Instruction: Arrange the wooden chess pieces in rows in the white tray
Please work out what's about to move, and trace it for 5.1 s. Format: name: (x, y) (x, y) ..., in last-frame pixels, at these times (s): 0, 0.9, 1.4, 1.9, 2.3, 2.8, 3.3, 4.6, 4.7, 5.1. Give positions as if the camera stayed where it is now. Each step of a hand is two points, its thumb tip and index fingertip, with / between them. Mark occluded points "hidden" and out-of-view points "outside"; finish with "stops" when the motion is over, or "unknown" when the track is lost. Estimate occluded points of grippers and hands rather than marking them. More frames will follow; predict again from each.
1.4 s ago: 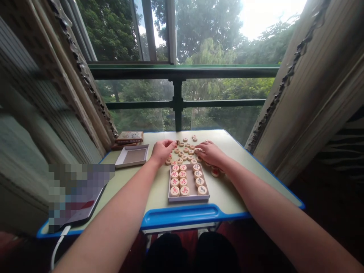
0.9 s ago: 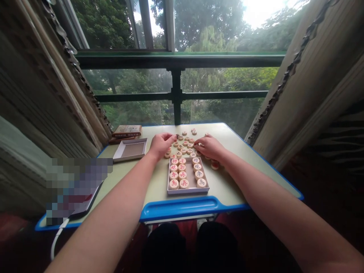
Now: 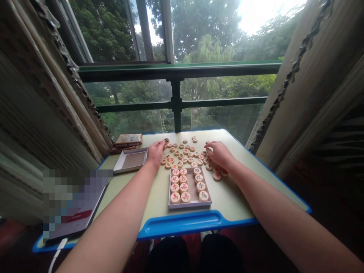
round wooden chess piece with dark character: (167, 140) (172, 145) (171, 145) (168, 144) (183, 141) (188, 146) (188, 148) (178, 143) stops
round wooden chess piece with dark character: hidden hidden hidden (189, 148) (192, 144) (201, 152) (203, 155) (190, 175) stops
left hand: (167, 140)/(167, 143) (172, 145)/(172, 149) (171, 143)/(171, 148) (168, 141)/(168, 145) (183, 140)/(184, 142) (188, 146)/(191, 146) (186, 147)/(189, 147) (177, 141)/(178, 141) stops
right hand: (208, 149)/(204, 148) (208, 145)/(208, 140) (187, 147)/(189, 144) (188, 149)/(189, 148) (190, 148)/(189, 144) (192, 151)/(188, 147) (191, 153)/(188, 150) (191, 173)/(187, 171) (191, 172)/(188, 171) (193, 177)/(192, 183)

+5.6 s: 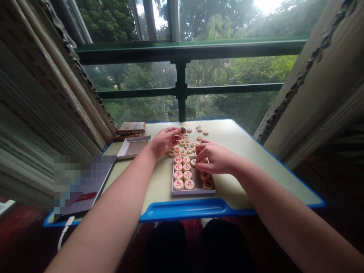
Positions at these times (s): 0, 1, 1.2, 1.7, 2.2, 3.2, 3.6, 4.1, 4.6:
round wooden chess piece with dark character: (183, 130) (199, 150) (199, 153) (196, 156) (195, 158) stops
left hand: (183, 129)/(182, 130) (185, 132)/(185, 134) (186, 134)/(185, 136) (186, 133)/(184, 135) (181, 128)/(182, 132) (179, 130)/(180, 132) (178, 130)/(179, 132) (179, 142)/(177, 139) (181, 142)/(181, 134)
right hand: (196, 164)/(199, 170) (194, 155)/(193, 150) (195, 160)/(193, 154) (195, 163)/(192, 158) (194, 161)/(191, 158) (197, 157)/(192, 156) (197, 154)/(193, 154) (206, 141)/(204, 143) (210, 139)/(205, 136)

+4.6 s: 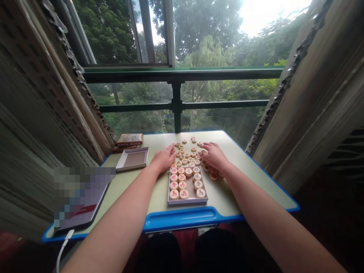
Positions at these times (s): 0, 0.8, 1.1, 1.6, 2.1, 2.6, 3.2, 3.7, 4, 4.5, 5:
round wooden chess piece with dark character: (184, 141) (184, 141) (184, 141) (184, 141) (185, 146) (186, 155) (187, 175) (186, 177) (187, 178) (188, 182) (189, 183)
left hand: (176, 154)/(176, 145) (175, 151)/(175, 145) (173, 149)/(174, 149) (172, 149)/(173, 151) (171, 145)/(172, 148) (172, 147)/(173, 148) (169, 148)/(171, 148) stops
right hand: (202, 151)/(198, 147) (206, 155)/(202, 153) (205, 156)/(203, 156) (205, 152)/(202, 150) unknown

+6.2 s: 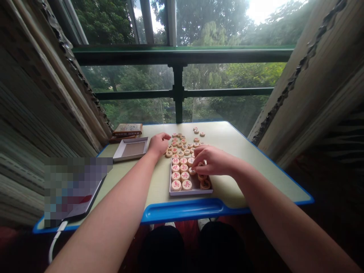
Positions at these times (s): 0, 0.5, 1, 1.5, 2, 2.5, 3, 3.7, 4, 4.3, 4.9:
round wooden chess piece with dark character: hidden hidden hidden hidden hidden (208, 151) (207, 149) (203, 145) (197, 141) (195, 139) (198, 146)
left hand: (165, 142)/(171, 138) (166, 141)/(171, 138) (176, 142)/(177, 140) (190, 144)/(190, 153) (188, 142)/(191, 147) (191, 143)/(190, 152) (191, 143)/(189, 151) (192, 141)/(192, 147) (197, 143)/(196, 144) (194, 143)/(195, 142) (193, 142)/(193, 144)
right hand: (195, 169)/(192, 172) (194, 170)/(190, 170) (214, 147)/(210, 143) (210, 155)/(204, 152) (219, 152)/(210, 149) (211, 150)/(206, 150) (205, 149)/(207, 148) (202, 145)/(200, 145) (197, 140)/(196, 139) (196, 145)/(192, 137) (195, 149)/(194, 144)

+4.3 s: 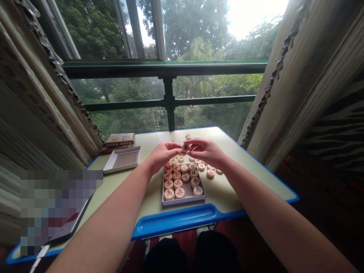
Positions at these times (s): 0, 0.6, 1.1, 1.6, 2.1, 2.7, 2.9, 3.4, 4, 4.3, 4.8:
round wooden chess piece with dark character: (186, 147) (190, 154) (185, 174) stops
left hand: (185, 151)/(187, 150) (184, 150)/(185, 151) (180, 151)/(181, 152) (181, 150)/(180, 152) (181, 151)/(181, 153) (180, 149)/(180, 151) (178, 153)/(179, 154) (183, 153)/(183, 159) (185, 154)/(187, 161) (179, 155)/(181, 157) (179, 157)/(182, 154)
right hand: (187, 153)/(183, 145) (187, 157)/(185, 152) (185, 179)/(182, 173) (185, 179)/(181, 173) (185, 178)/(181, 176) (191, 168)/(185, 167) (198, 156)/(194, 155) (199, 161)/(195, 160) (206, 159)/(200, 156) (207, 162)/(202, 159) (193, 155)/(189, 153)

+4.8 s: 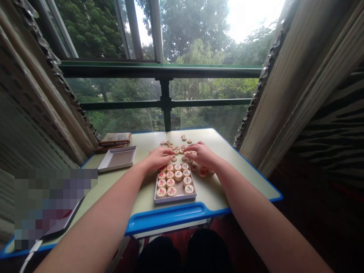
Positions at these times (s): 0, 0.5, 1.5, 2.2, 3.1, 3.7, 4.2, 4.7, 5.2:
round wooden chess piece with dark character: hidden (187, 159) (183, 154) (178, 152) (179, 153) (180, 153) (180, 153) (179, 167) (179, 183)
left hand: (173, 157)/(176, 155) (174, 155)/(175, 156) (173, 155)/(173, 156) (177, 150)/(177, 156) (179, 156)/(183, 158) (179, 154)/(180, 157) (178, 153)/(178, 156) (175, 150)/(176, 155) (174, 151)/(176, 154)
right hand: (186, 155)/(183, 154) (185, 160)/(185, 159) (185, 158)/(179, 153) (176, 157)/(179, 151) (177, 158)/(178, 153) (179, 158)/(178, 149) (179, 157)/(178, 154) (180, 171)/(178, 166) (181, 188)/(180, 180)

